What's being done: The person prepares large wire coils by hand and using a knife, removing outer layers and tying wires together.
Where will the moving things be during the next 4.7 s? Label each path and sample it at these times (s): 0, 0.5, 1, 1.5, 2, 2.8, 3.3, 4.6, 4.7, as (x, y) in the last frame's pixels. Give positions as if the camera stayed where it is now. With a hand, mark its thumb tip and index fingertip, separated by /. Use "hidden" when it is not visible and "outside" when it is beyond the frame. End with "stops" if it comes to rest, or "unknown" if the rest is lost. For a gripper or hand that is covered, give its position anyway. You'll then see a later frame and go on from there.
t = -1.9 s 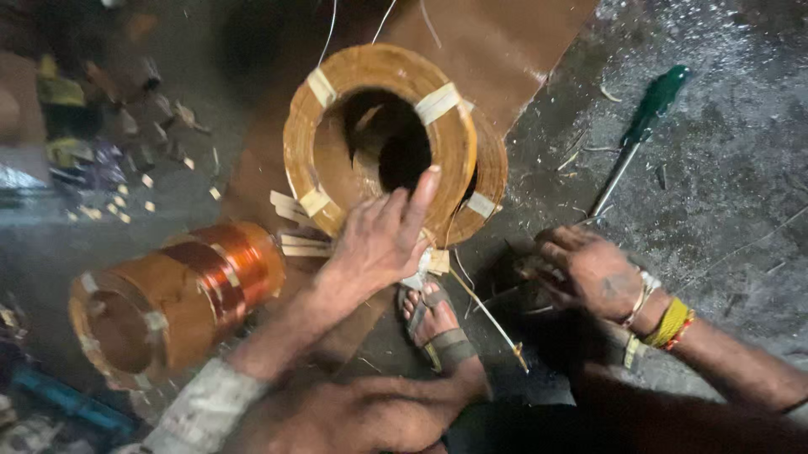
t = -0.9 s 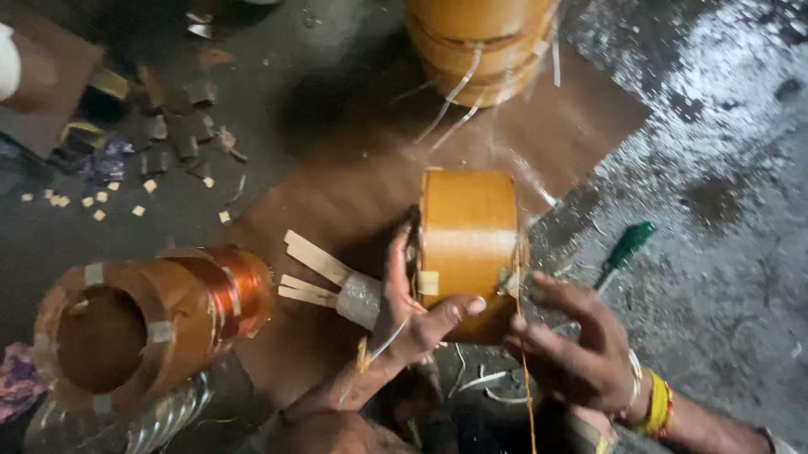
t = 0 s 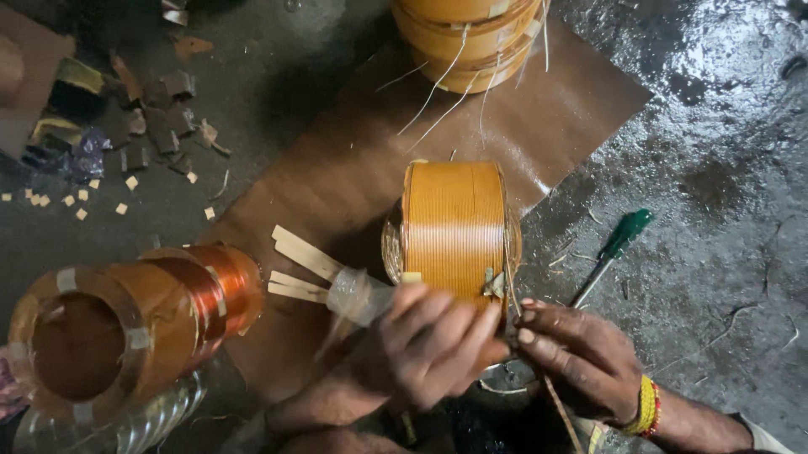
glossy orange paper-wrapped wire coil: (454, 237) (453, 229) (461, 236) (461, 233) (456, 228) (453, 237) (458, 248) (466, 261) (463, 265)
left hand: (502, 352)/(493, 305) (503, 308)/(509, 280) (495, 341)/(511, 310) (519, 317)/(498, 289) (518, 291)/(492, 264) (505, 319)/(504, 301) (509, 336)/(506, 311) (509, 286)/(527, 241) (531, 244)/(526, 233)
right hand: (527, 361)/(526, 335) (535, 364)/(541, 344) (550, 378)/(552, 348) (580, 409)/(563, 376) (576, 391)/(567, 368) (588, 400)/(571, 376) (590, 419)/(566, 395) (680, 340)/(644, 337) (657, 291)/(630, 298)

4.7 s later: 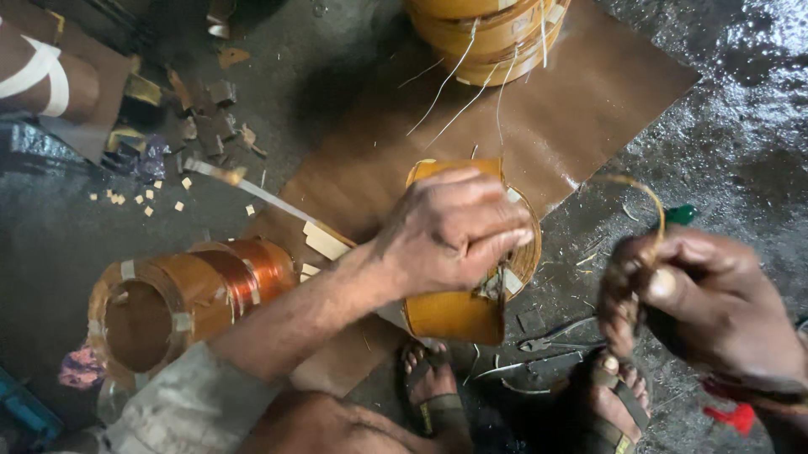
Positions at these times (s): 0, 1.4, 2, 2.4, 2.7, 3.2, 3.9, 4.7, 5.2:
left hand: (524, 239)/(520, 227) (496, 333)/(486, 230) (497, 324)/(482, 228) (499, 329)/(483, 229) (499, 327)/(486, 229) (499, 327)/(486, 230) (500, 331)/(488, 228) (482, 308)/(479, 209) (484, 304)/(479, 207)
right hand: (658, 291)/(629, 297) (529, 239)/(512, 224) (521, 238)/(504, 225) (521, 238)/(505, 223) (522, 241)/(507, 226) (526, 250)/(512, 233) (517, 257)/(499, 238) (504, 269)/(499, 258) (505, 270)/(499, 255)

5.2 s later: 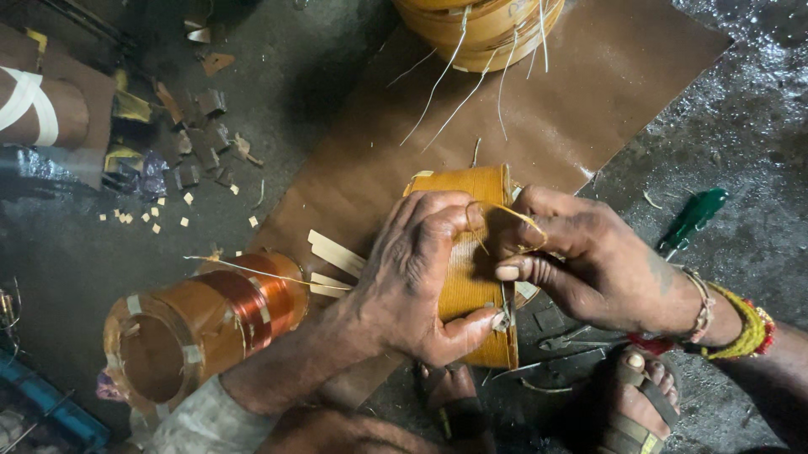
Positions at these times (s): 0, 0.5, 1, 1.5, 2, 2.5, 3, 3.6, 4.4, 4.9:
left hand: (488, 314)/(470, 212) (494, 332)/(476, 213) (493, 331)/(478, 219) (487, 315)/(475, 208) (483, 317)/(474, 204) (483, 311)/(478, 204) (493, 228)/(491, 222) (490, 181)/(513, 171) (533, 217)/(518, 195) (526, 232)/(496, 222)
right hand: (508, 276)/(501, 260) (513, 296)/(487, 274) (507, 303)/(492, 290) (517, 294)/(493, 283) (524, 300)/(500, 291) (512, 297)/(491, 281) (540, 304)/(550, 287) (544, 360)/(556, 363) (536, 355)/(527, 350) (533, 305)/(549, 335)

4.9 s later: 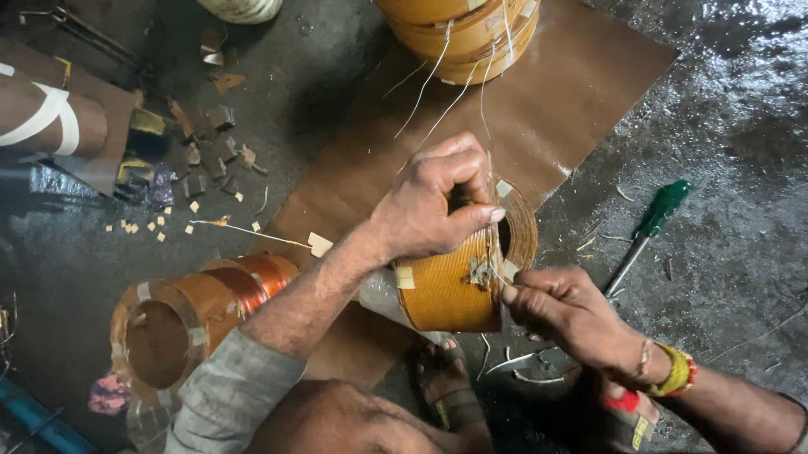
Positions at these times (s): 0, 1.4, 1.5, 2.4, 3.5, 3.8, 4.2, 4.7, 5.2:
glossy orange paper-wrapped wire coil: (448, 259) (447, 248) (449, 248) (450, 257) (436, 242) (434, 238) (432, 237) (428, 243) (438, 237)
left hand: (494, 215)/(467, 205) (476, 207)/(483, 175) (485, 209)/(484, 174) (490, 232)/(482, 160) (474, 227)/(471, 139) (474, 225)/(465, 138) (466, 232)/(460, 140) (465, 228)/(459, 139) (378, 318)/(369, 250)
right hand: (510, 290)/(527, 319) (497, 412)/(504, 400) (493, 411)/(504, 401) (499, 420)/(493, 409) (698, 157)/(717, 209) (685, 86)/(680, 131) (564, 273)/(552, 210) (575, 244)/(561, 224) (586, 317)/(581, 296)

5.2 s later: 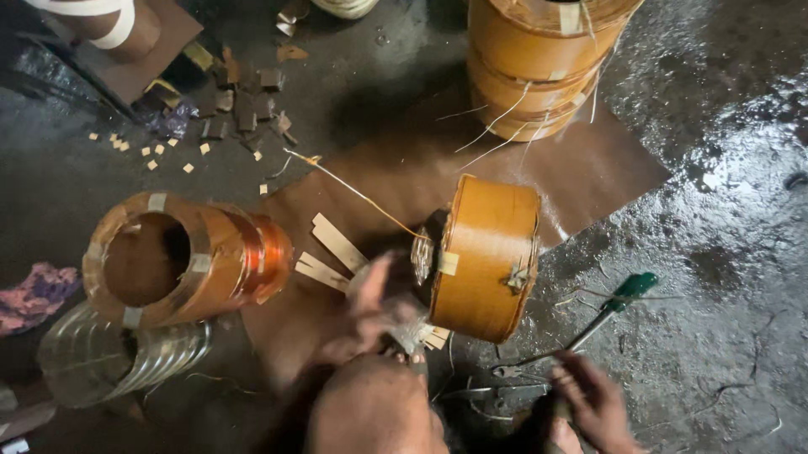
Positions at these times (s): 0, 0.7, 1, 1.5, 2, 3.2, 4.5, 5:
glossy orange paper-wrapped wire coil: (486, 259) (511, 276) (450, 266) (407, 206) (427, 229) (571, 60) hidden hidden
tan paper-wrapped wire coil: (424, 252) (424, 252) (424, 252) (424, 252) (424, 252) (424, 252) (493, 329) (482, 357)
left hand: (410, 312)/(409, 250) (517, 301)/(508, 261) (449, 311)/(443, 256) (405, 244)/(400, 199) (427, 281)/(417, 214) (534, 70)/(569, 5) (502, 365)/(506, 321) (485, 313)/(500, 323)
right hand: (559, 379)/(558, 359) (521, 410)/(532, 386) (517, 401)/(525, 380) (523, 405)/(529, 394) (511, 409)/(516, 390) (516, 432)/(524, 413) (549, 397)/(542, 362) (535, 391)/(521, 347)

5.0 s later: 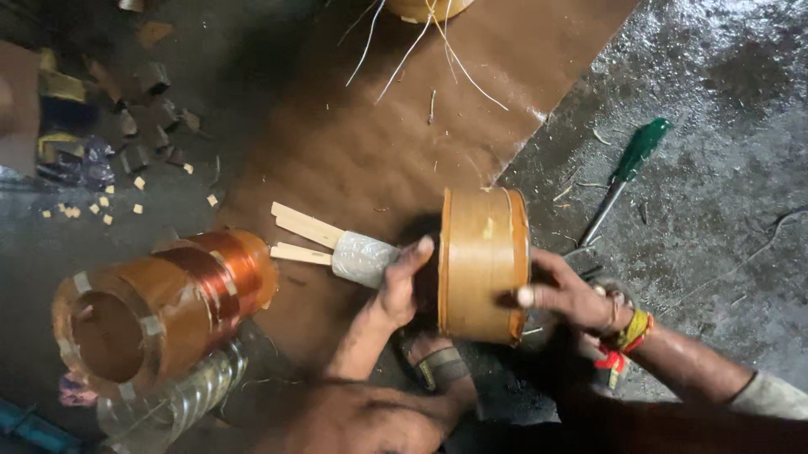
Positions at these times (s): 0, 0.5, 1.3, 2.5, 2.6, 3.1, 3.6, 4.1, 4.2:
tan paper-wrapped wire coil: (484, 265) (428, 209) (408, 211) (405, 150) (403, 156) stops
left hand: (431, 246)/(459, 244) (445, 281)/(440, 250) (423, 281)/(426, 244) (428, 248)/(428, 241) (398, 237)/(411, 240) (414, 253)/(424, 256) (434, 264)/(438, 258) (451, 258)/(463, 263) (448, 257)/(459, 264)
right hand: (515, 300)/(495, 256) (473, 281)/(463, 225) (483, 294)/(464, 279) (472, 214)/(442, 189) (464, 229)/(440, 211) (471, 325)/(478, 318) (586, 280)/(573, 263) (559, 337)/(540, 309) (561, 349)/(544, 311)

